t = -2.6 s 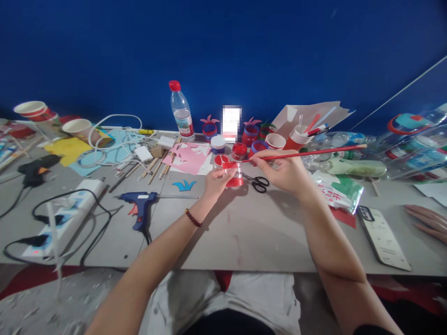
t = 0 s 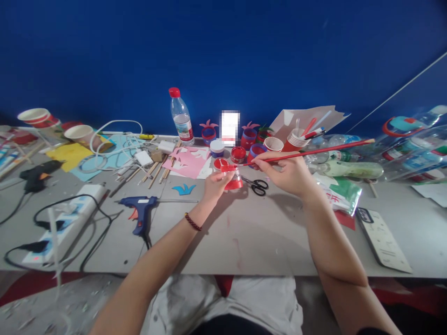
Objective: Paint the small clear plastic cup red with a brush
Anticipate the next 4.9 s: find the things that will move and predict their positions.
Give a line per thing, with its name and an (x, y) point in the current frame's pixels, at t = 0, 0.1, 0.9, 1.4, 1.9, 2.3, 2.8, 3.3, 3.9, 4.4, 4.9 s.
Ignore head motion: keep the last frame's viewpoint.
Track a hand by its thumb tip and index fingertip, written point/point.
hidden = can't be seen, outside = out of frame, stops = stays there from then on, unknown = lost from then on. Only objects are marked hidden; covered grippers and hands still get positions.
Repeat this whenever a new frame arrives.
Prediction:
small clear plastic cup with red paint: (231, 178) (231, 178) (232, 178) (232, 179) (233, 180) (231, 179) (232, 180) (232, 178) (230, 174) (232, 172) (234, 168)
long red paintbrush: (304, 154) (306, 154) (306, 157) (295, 157) (287, 162) (299, 155) (283, 165) (292, 160) (298, 157) (266, 174) (262, 173)
left hand: (234, 169)/(232, 180) (235, 170)/(233, 178) (234, 174)/(233, 176) (236, 174)/(234, 180) (236, 174)/(234, 178) (235, 172)/(233, 181) (235, 172)/(232, 181) (235, 171)/(232, 182) (232, 169)/(227, 180) (226, 168)/(236, 164) (229, 167)/(231, 162)
right hand: (258, 160)/(253, 164) (257, 159)/(251, 161) (255, 161)/(249, 160) (251, 164)/(245, 165) (248, 166)/(241, 168) (259, 160)/(253, 164) (245, 168)/(237, 169) (251, 165)/(245, 168) (263, 153)/(255, 152) (237, 169)/(239, 153) (236, 169)/(241, 151)

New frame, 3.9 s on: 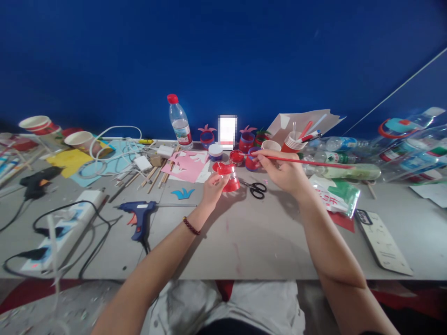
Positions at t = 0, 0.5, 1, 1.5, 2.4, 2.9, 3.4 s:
long red paintbrush: (294, 161) (264, 178) (259, 177) (250, 182) (292, 164) (291, 147) (291, 148)
left hand: (230, 173)/(226, 184) (224, 172)/(234, 168) (227, 171)/(229, 166) (231, 176)/(232, 172) (228, 172)/(229, 176) stops
right hand: (260, 158)/(252, 157) (234, 173)/(237, 157) (234, 173)/(238, 156) (229, 177)/(235, 159) (256, 150)/(254, 152) (259, 153)/(259, 156) (253, 155)/(254, 159)

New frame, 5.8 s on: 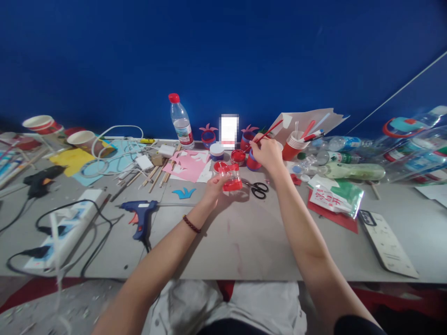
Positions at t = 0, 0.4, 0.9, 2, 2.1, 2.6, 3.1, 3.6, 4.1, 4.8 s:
long red paintbrush: (263, 137) (264, 133) (261, 138) (258, 136) (261, 134) (259, 138) (265, 136) (260, 135) (258, 140) (288, 126)
right hand: (252, 142)/(251, 145) (252, 141)/(251, 144) (251, 142)/(248, 145) (247, 143)/(244, 147) (248, 142)/(245, 147) (249, 142)/(245, 145) (251, 140)/(247, 144) (247, 144)/(243, 148) (248, 144)/(242, 148) (263, 127)/(260, 134)

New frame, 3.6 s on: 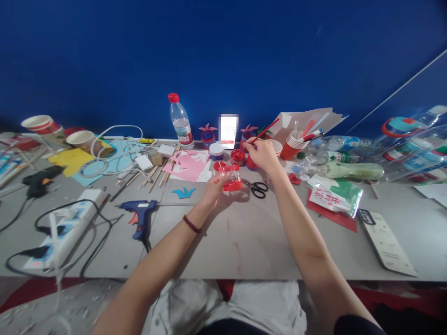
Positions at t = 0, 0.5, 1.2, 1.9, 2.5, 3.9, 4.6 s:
long red paintbrush: (260, 135) (258, 140) (288, 125) (313, 120) (316, 148) (287, 174) (294, 170)
left hand: (232, 173)/(233, 176) (232, 172)/(232, 176) (232, 173)/(234, 176) (232, 172)/(230, 178) (235, 175)/(228, 186) unknown
right hand: (247, 144)/(242, 148) (247, 144)/(242, 148) (262, 126)/(259, 134) (274, 119)/(274, 123) (272, 140)/(272, 144) (245, 170)/(241, 177) (250, 166)/(247, 175)

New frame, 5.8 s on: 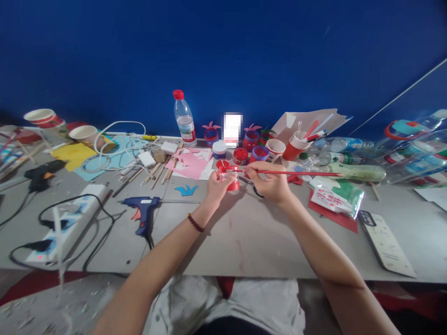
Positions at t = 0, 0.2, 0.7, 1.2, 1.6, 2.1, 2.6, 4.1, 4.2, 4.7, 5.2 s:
long red paintbrush: (286, 173) (287, 173) (302, 167) (288, 175) (299, 164) (284, 172) (296, 161) (300, 152) (303, 152) (296, 164) (305, 164)
left hand: (236, 174)/(223, 177) (235, 172)/(222, 177) (235, 174)/(223, 177) (235, 173)/(222, 178) (234, 172)/(221, 178) (234, 173)/(221, 179) (234, 171)/(223, 174) (231, 167)/(230, 169) (231, 167)/(230, 169) (235, 171)/(228, 173) (236, 172)/(228, 172)
right hand: (248, 168)/(244, 175) (250, 167)/(248, 177) (256, 163)/(253, 170) (248, 168)/(245, 176) (258, 161)/(256, 170) (246, 169)/(243, 175) (256, 162)/(253, 170) (262, 152)/(262, 161) (264, 152)/(263, 160) (256, 162)/(254, 171) (256, 162)/(254, 173)

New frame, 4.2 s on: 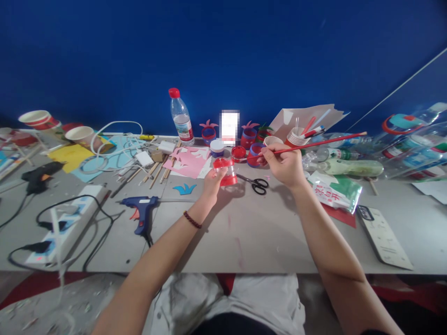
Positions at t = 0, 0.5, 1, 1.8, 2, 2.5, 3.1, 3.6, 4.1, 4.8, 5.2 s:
long red paintbrush: (299, 148) (292, 160) (301, 160) (301, 150) (302, 150) (293, 163) (290, 165) (296, 158) (297, 159) (306, 151) (296, 151)
right hand: (260, 149)/(260, 158) (253, 159)/(251, 168) (253, 159)/(251, 170) (260, 151)/(259, 162) (261, 151)/(260, 161) (253, 160)/(252, 169) (250, 162)/(249, 174) (256, 156)/(254, 166) (252, 158)/(251, 167) (261, 150)/(258, 160) (255, 152)/(254, 162)

